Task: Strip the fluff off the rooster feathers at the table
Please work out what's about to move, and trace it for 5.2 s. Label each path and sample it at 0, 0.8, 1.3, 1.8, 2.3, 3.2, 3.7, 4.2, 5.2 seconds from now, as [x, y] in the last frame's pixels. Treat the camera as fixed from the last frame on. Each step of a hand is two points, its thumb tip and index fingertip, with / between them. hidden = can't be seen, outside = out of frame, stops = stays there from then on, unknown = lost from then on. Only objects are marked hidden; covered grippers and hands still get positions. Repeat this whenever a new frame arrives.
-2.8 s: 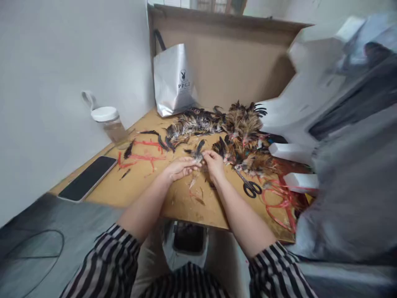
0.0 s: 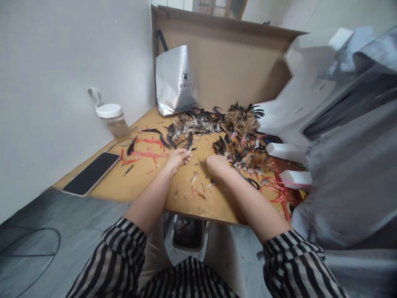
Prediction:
small bunch of dark rooster feathers: [189, 144] [195, 146] [199, 147] [193, 144] [189, 142] [195, 144] [191, 141] [193, 142] [201, 150]
left hand: [192, 152]/[191, 155] [196, 156]/[197, 156] [198, 156]/[197, 158] [195, 154]/[193, 156] [191, 151]/[189, 153] [195, 155]/[195, 155] [194, 153]/[193, 153] [194, 153]/[194, 153] [198, 159]/[197, 161]
right hand: [205, 168]/[206, 168] [199, 152]/[198, 153] [200, 152]/[200, 156] [201, 155]/[200, 156] [201, 163]/[199, 160] [199, 158]/[199, 161] [199, 156]/[197, 158] [200, 155]/[199, 158] [202, 157]/[201, 161]

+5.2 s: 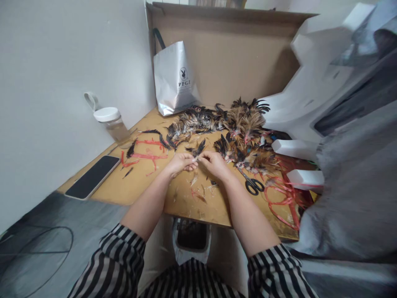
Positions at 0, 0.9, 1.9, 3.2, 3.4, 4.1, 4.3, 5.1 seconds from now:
small bunch of dark rooster feathers: [200, 151] [197, 146] [203, 155] [200, 158] [200, 158] [169, 139] [170, 139] [190, 142]
clump of fluffy brown and black feathers: hidden hidden hidden [169, 120] [168, 108] [181, 157] [189, 160] [189, 160]
right hand: [201, 158]/[200, 162] [198, 154]/[200, 157] [217, 144]/[215, 147] [175, 124]/[179, 124] [179, 118]/[182, 119] [193, 150]/[197, 156] [200, 146]/[201, 151] [208, 161]/[208, 164]

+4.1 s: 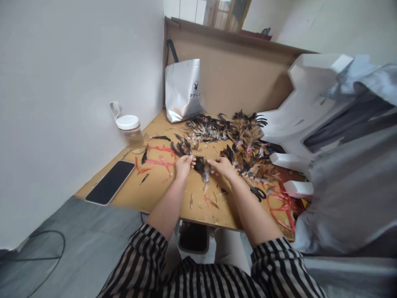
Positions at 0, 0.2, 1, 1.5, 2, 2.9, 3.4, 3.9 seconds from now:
small bunch of dark rooster feathers: [185, 149] [186, 148] [207, 154] [202, 152] [206, 153] [206, 154] stops
clump of fluffy brown and black feathers: [202, 168] [211, 171] stops
single curved dark feather: hidden hidden [213, 166] [215, 154] [218, 156] [216, 154] hidden hidden
left hand: [193, 156]/[193, 159] [194, 155]/[194, 158] [209, 165]/[209, 165] [206, 163]/[205, 162] [208, 165]/[208, 165] stops
right hand: [208, 161]/[211, 166] [214, 157]/[214, 161] [219, 170]/[218, 173] [216, 163]/[217, 164] [214, 161]/[215, 165] [214, 162]/[216, 166] [211, 163]/[212, 166] [211, 164]/[212, 166]

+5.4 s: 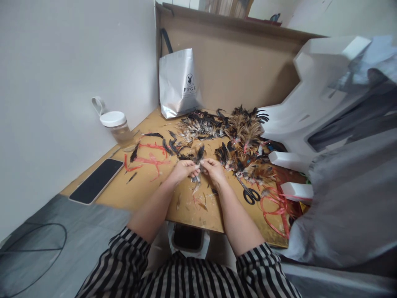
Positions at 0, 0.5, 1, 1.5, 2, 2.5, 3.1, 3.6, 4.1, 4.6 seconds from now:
small bunch of dark rooster feathers: [200, 156] [188, 150] [194, 152] [195, 152] [196, 154] [191, 152] [195, 153] [198, 155] [201, 155] [185, 149]
left hand: [200, 167]/[199, 170] [193, 160]/[193, 162] [197, 164]/[197, 164] [198, 164]/[199, 165] [198, 166]/[198, 167] [195, 165]/[197, 164] [197, 165]/[198, 166] [199, 167]/[198, 170] [200, 167]/[199, 170] [190, 158]/[190, 159]
right hand: [203, 162]/[202, 164] [209, 163]/[210, 164] [207, 166]/[208, 170] [209, 161]/[208, 164] [204, 160]/[204, 164] [202, 163]/[200, 162] [205, 161]/[207, 164] [200, 162]/[202, 165] stops

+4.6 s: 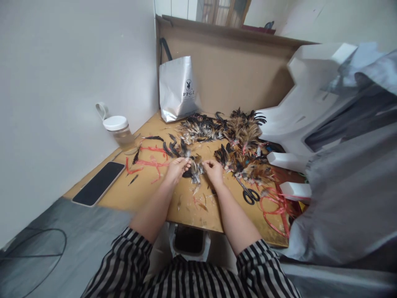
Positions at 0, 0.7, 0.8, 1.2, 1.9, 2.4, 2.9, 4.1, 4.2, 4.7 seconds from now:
small bunch of dark rooster feathers: [185, 151] [188, 151] stops
left hand: [190, 159]/[189, 161] [192, 161]/[192, 163] stops

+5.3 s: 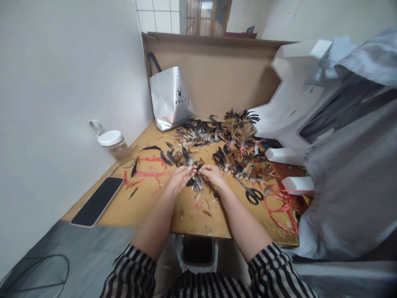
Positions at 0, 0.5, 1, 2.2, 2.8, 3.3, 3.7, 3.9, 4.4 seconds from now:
small bunch of dark rooster feathers: [187, 157] [192, 160] stops
left hand: [192, 168]/[192, 168] [195, 171]/[195, 172] [196, 172]/[196, 173] [196, 169]/[193, 170] [198, 171]/[196, 172] [198, 173]/[198, 174] stops

